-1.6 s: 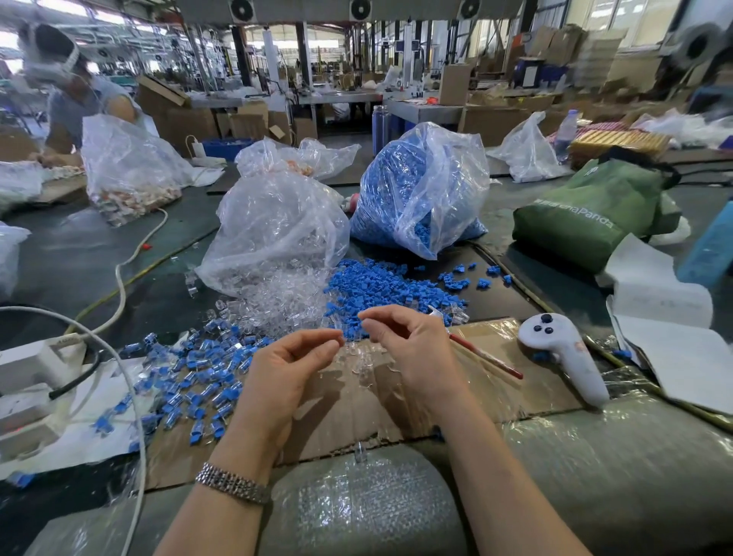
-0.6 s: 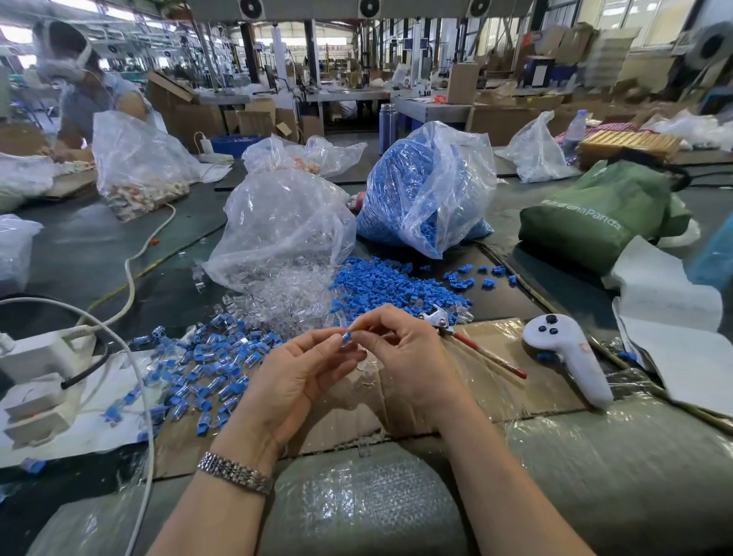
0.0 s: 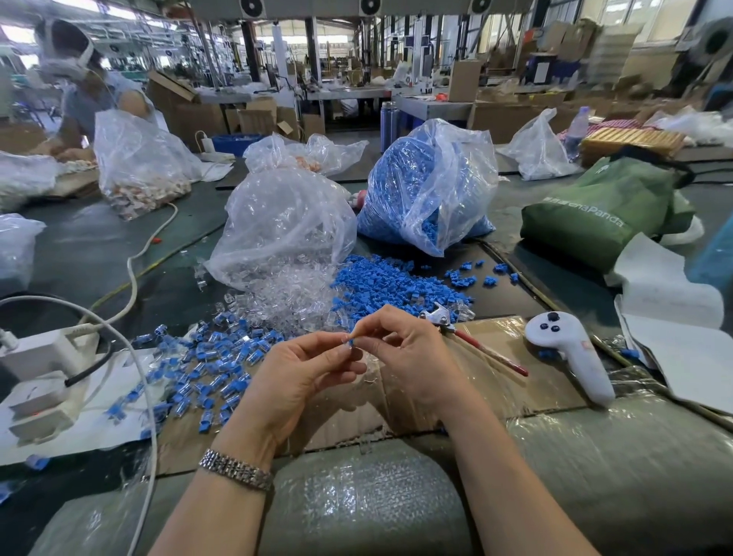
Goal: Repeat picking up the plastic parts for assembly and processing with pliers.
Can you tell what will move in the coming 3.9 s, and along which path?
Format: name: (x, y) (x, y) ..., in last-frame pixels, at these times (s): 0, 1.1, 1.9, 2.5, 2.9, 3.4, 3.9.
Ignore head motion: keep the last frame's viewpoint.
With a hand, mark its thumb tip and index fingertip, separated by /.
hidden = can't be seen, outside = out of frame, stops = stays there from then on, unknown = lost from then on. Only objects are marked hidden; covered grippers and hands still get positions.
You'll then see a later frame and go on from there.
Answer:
red-handled pliers: (474, 342) (425, 336) (371, 379) (401, 327) (460, 343) (474, 349) (474, 349)
small blue plastic part: (350, 342) (331, 316) (332, 323) (284, 317) hidden hidden hidden
small clear plastic part: (347, 344) (327, 322) hidden hidden hidden hidden hidden
left hand: (348, 352)/(355, 340) (325, 332)/(330, 318) (331, 335)/(338, 324) (284, 325)/(283, 318) (286, 337)/(289, 322) (360, 364)/(372, 347) (358, 364)/(363, 356)
right hand: (356, 344)/(354, 341) (400, 322)/(406, 339) (344, 358)/(358, 386) (382, 340)/(402, 347) (437, 342)/(456, 332) (382, 317)/(364, 310) (371, 324)/(370, 319)

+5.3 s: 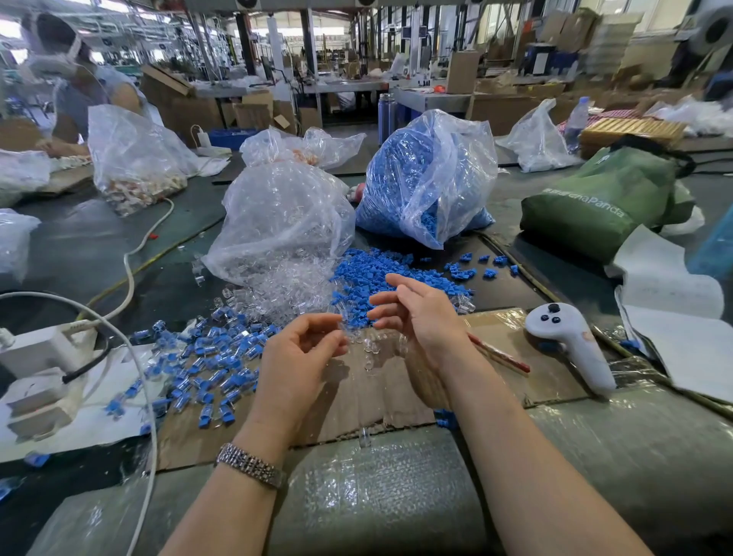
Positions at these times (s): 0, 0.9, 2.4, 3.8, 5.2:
red-handled pliers: (479, 343) (479, 343) (438, 328) (371, 364) (473, 341)
small blue plastic part: hidden (348, 321) (341, 320) (327, 313) hidden
left hand: (338, 336)/(340, 321) (338, 336)/(344, 321) (336, 337)/(338, 322) (324, 322)/(322, 310) (348, 345)/(355, 340)
right hand: (399, 287)/(384, 282) (351, 318)/(351, 312) (428, 338)/(448, 341) (344, 354)/(362, 376) (395, 304)/(389, 305)

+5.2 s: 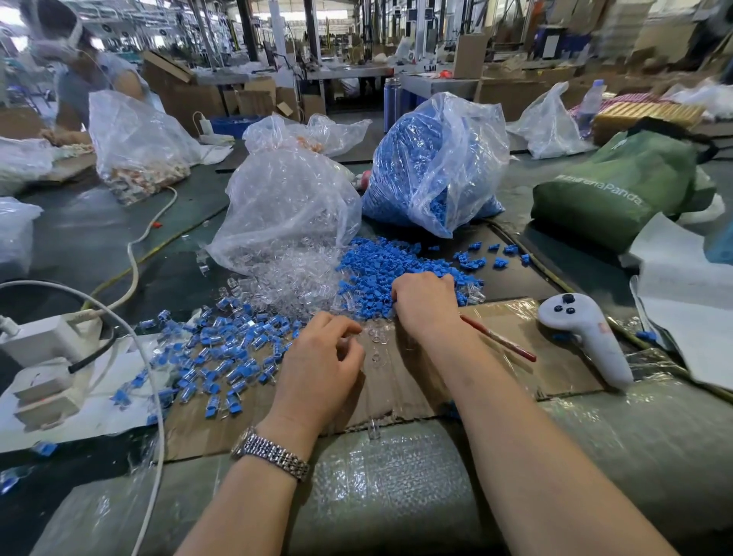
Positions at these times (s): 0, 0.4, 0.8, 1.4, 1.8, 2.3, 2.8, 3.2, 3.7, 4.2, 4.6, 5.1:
red-handled pliers: (481, 329) (481, 329) (481, 329) (481, 329) (481, 329) (481, 329) (453, 327) (449, 320) (390, 364) (400, 375) (432, 314) (444, 308)
small blue plastic part: hidden hidden hidden (353, 299) (355, 310) (360, 315) (357, 313) (345, 300) (338, 300) (344, 310) (290, 307) hidden
small clear plastic part: hidden (350, 321) (350, 320) (345, 304) (349, 309) (356, 320) (352, 317) (341, 306) hidden hidden hidden hidden
left hand: (356, 336)/(362, 331) (350, 333)/(353, 317) (350, 330)/(351, 313) (335, 310)/(350, 308) (350, 322)/(358, 311) (354, 332)/(360, 315) (349, 328)/(356, 314) (339, 318)/(345, 303) (335, 318)/(342, 302) (341, 322)/(350, 310) (289, 314)/(287, 306) (367, 338)/(379, 307)
right hand: (403, 294)/(397, 295) (408, 289)/(400, 295) (400, 289)/(393, 292) (360, 299)/(356, 295) (357, 308)/(355, 303) (369, 304)/(371, 299) (440, 339)/(466, 334) (416, 320)/(431, 338) (360, 352)/(372, 368) (357, 348)/(370, 377) (402, 323)/(423, 336) (424, 307)/(451, 292)

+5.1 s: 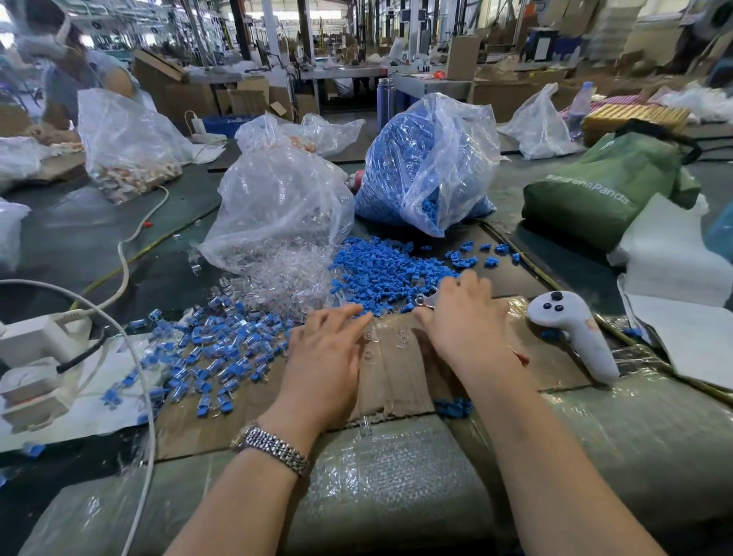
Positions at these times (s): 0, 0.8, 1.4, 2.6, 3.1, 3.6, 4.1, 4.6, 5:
red-handled pliers: (433, 304) (484, 334) (484, 334) (484, 334) (444, 311) (375, 352) (373, 357) (390, 314) (451, 317)
small blue plastic part: hidden (383, 280) (354, 300) (350, 313) (344, 308) (327, 296) (337, 302) (301, 298) hidden
left hand: (360, 336)/(371, 305) (345, 329)/(346, 314) (330, 312)/(342, 306) (346, 329)/(350, 313) (340, 324)/(345, 309) (323, 313)/(327, 298) (332, 317)/(340, 303) (304, 310)/(301, 303) (293, 327)/(300, 301)
right hand: (416, 305)/(443, 290) (385, 283)/(384, 278) (368, 303)/(360, 294) (385, 285)/(389, 271) (445, 314)/(456, 331) (356, 346)/(364, 362) (343, 338)/(360, 366) (366, 328)/(383, 348) (432, 322)/(461, 310)

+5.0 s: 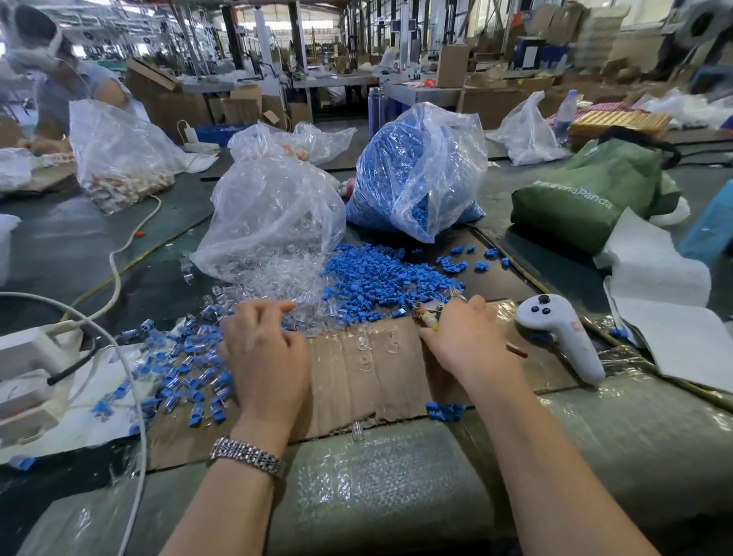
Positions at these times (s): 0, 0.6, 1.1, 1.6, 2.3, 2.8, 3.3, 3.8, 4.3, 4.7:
red-handled pliers: (441, 322) (472, 334) (472, 334) (472, 334) (472, 334) (472, 334) (472, 334) (442, 311) (372, 359) (375, 368)
small blue plastic part: hidden hidden hidden hidden (346, 323) (347, 325) (347, 322) (338, 313) (329, 305) (337, 316)
left hand: (286, 334)/(292, 308) (343, 335)/(347, 325) (350, 343)/(348, 341) (339, 337)/(337, 332) (338, 337)/(336, 324) (342, 342)/(346, 328) (343, 338)/(344, 324) (334, 328)/(338, 312) (330, 321)/(327, 306) (336, 329)/(337, 316)
right hand: (423, 327)/(452, 314) (405, 307)/(395, 307) (402, 308)/(386, 312) (380, 302)/(375, 303) (353, 320)/(347, 315) (354, 324)/(353, 315) (380, 302)/(396, 283) (429, 318)/(438, 332) (352, 357)/(359, 370) (342, 350)/(359, 380)

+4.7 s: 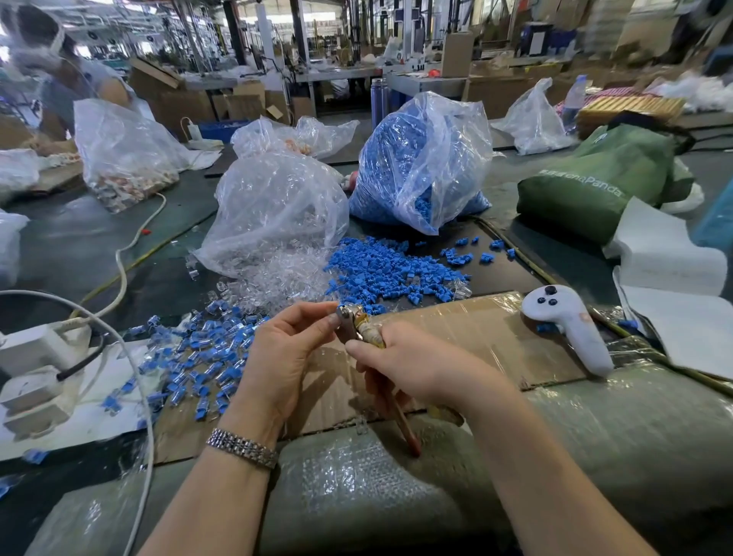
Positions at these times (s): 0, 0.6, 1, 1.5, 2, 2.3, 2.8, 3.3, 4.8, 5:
red-handled pliers: (377, 361) (412, 287) (440, 303) (476, 323) (476, 323) (476, 323) (476, 323) (476, 323) (377, 354) (374, 353)
small blue plastic part: hidden hidden hidden hidden hidden (371, 299) (346, 307) (344, 313) (326, 297) (330, 298)
small clear plastic part: hidden hidden hidden hidden hidden (351, 327) (339, 308) (340, 314) (324, 302) hidden
left hand: (338, 323)/(339, 310) (269, 322)/(273, 308) (353, 334)/(362, 313) (355, 333)/(365, 322) (366, 340)/(372, 324) (353, 332)/(353, 326) (339, 321)/(338, 303) (343, 327)/(342, 311) (324, 314)/(324, 297) (331, 314)/(330, 298)
right hand: (344, 344)/(362, 373) (403, 304)/(423, 311) (421, 312)/(450, 297) (382, 301)/(367, 307) (381, 303)/(374, 307) (369, 302)/(366, 298) (353, 306)/(346, 301) (348, 313)/(344, 310) (361, 352)/(366, 366) (352, 347)/(359, 367)

